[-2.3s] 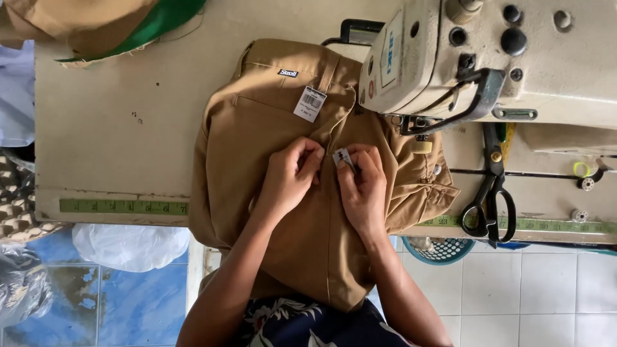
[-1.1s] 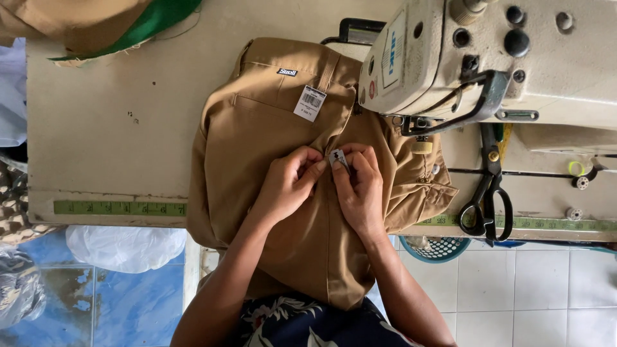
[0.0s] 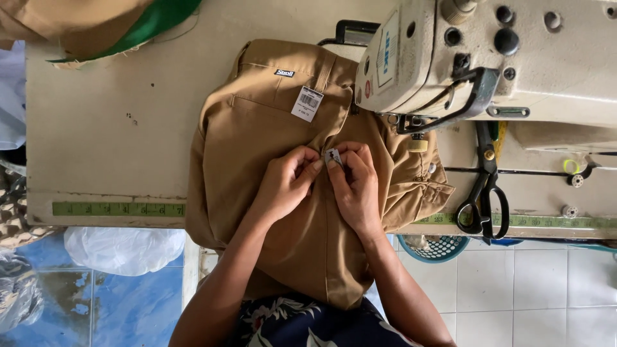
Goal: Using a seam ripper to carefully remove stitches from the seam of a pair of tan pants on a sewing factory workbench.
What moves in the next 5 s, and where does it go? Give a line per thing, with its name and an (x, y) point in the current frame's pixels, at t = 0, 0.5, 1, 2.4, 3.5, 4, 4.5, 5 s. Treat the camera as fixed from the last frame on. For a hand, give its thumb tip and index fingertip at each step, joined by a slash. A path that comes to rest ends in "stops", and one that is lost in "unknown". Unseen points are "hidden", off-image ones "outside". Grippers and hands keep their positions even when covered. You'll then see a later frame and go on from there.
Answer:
silver razor blade: (333, 158) (333, 159) (333, 160) (333, 159) (347, 156) (334, 155) (342, 152) (344, 150)
right hand: (331, 163)/(336, 171) (332, 164)/(337, 174) (332, 166)/(337, 176) (330, 163)/(336, 171) (343, 161)/(349, 169) (331, 161)/(339, 164) (340, 157)/(344, 161) (339, 152)/(343, 163)

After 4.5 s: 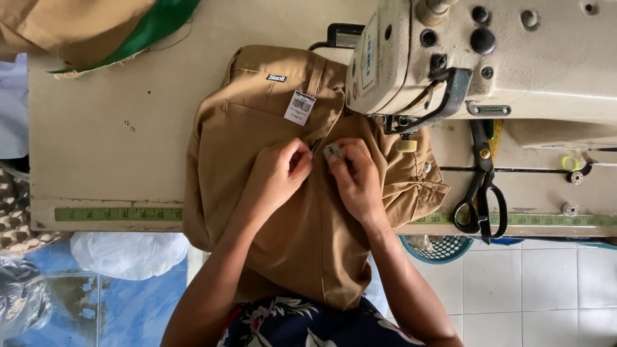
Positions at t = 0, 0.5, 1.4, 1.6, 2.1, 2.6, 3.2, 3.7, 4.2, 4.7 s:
silver razor blade: (333, 153) (334, 152) (322, 154) (321, 154) (323, 155) (322, 156) (330, 161) (323, 164) (319, 167) (320, 168)
left hand: (310, 157)/(307, 159) (312, 156)/(308, 158) (306, 158)/(304, 161) (306, 159)/(304, 162) (308, 157)/(305, 162) (308, 158)/(305, 161) (317, 183)/(310, 179) (313, 183)/(307, 182) (313, 185)/(306, 185) (313, 190)/(307, 185)
right hand: (331, 158)/(335, 162) (329, 153)/(333, 164) (320, 162)/(328, 163) (320, 163)/(328, 164) (322, 162)/(328, 165) (321, 165)/(328, 168) (329, 167)/(327, 176) (325, 170)/(325, 181) (320, 172)/(322, 184) (319, 175)/(321, 186)

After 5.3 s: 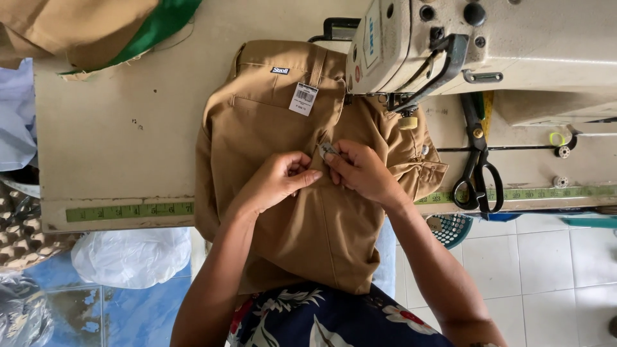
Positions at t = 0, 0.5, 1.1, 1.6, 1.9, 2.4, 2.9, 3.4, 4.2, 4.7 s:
silver razor blade: (328, 151) (327, 154) (328, 161) (330, 166) (328, 172) (329, 177) (358, 139) (367, 147) (375, 141) (331, 147)
left hand: (319, 175)/(314, 173) (318, 176)/(313, 175) (319, 178)/(316, 175) (320, 182)/(317, 174) (320, 187)/(318, 175) (320, 189)/(318, 176) (318, 155)/(317, 143) (268, 145)/(272, 120) (324, 151)/(319, 150) (312, 147)/(309, 151)
right hand: (328, 156)/(331, 166) (326, 157)/(330, 168) (328, 165)/(333, 175) (327, 171)/(334, 182) (327, 180)/(334, 191) (327, 183)/(336, 193) (361, 145)/(359, 155) (365, 150)/(362, 151) (370, 140)/(368, 149) (328, 146)/(332, 153)

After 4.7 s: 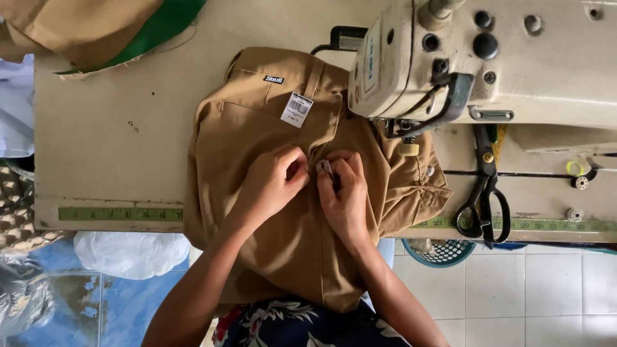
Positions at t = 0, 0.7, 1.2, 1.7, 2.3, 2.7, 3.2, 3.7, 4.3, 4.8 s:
silver razor blade: (325, 170) (325, 165) (337, 163) (324, 163) (316, 169) (315, 173) (312, 178) (351, 152) (313, 180) (310, 188)
left hand: (306, 167)/(302, 171) (307, 166)/(305, 170) (314, 164)/(307, 165) (295, 160)/(292, 165) (293, 171)/(290, 176) (289, 175)/(287, 182) (282, 185)/(279, 188) (308, 195)/(306, 185) (300, 199)/(290, 199) (294, 206)/(283, 213)
right hand: (322, 168)/(326, 176) (321, 168)/(328, 173) (334, 166)/(332, 173) (320, 167)/(325, 173) (314, 178)/(321, 177) (313, 181)/(318, 180) (309, 187)/(316, 186) (347, 164)/(342, 162) (315, 189)/(318, 187) (313, 196)/(316, 196)

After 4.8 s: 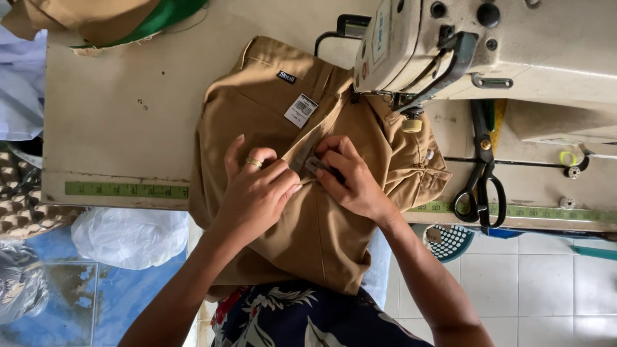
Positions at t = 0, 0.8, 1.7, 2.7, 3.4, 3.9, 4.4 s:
silver razor blade: (315, 165) (313, 174) (312, 185) (311, 189) (307, 193) (328, 170) (312, 200)
left hand: (299, 182)/(289, 188) (287, 184)/(277, 189) (297, 203)/(293, 203) (288, 206)/(286, 211) (279, 210)/(275, 215) (296, 214)/(295, 207) (294, 222)/(288, 218)
right hand: (318, 172)/(321, 172) (315, 184)/(320, 184) (314, 191)/(320, 192) (313, 199)/(322, 200) (309, 204)/(317, 204) (327, 178)/(323, 183) (311, 206)/(316, 208)

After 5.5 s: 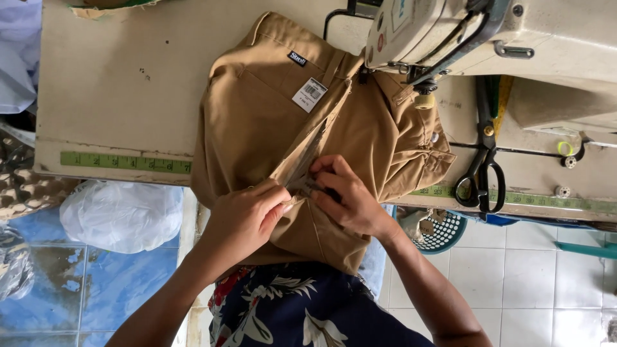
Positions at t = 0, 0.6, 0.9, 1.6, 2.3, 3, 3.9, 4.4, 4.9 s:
tan pants: (306, 151) (307, 152) (307, 152) (317, 137) (322, 104) (320, 158) (305, 201) (313, 148) (311, 131)
silver razor blade: (308, 184) (308, 191) (305, 197) hidden hidden (333, 268) (393, 254) (386, 142) (366, 109)
left hand: (285, 204)/(280, 211) (280, 214)/(277, 219) (278, 214)/(281, 217) (320, 144)/(327, 116) (352, 54)/(364, 30) (295, 243)/(295, 242) (251, 247)/(261, 230) (294, 147)/(285, 123) (338, 134)/(320, 144)
right hand: (312, 196)/(317, 194) (310, 201)/(322, 203) (306, 207)/(318, 207) (350, 141)/(357, 140) (406, 79)/(404, 87) (334, 276)/(334, 282) (398, 267)/(391, 267) (384, 145)/(376, 143) (367, 115)/(355, 124)

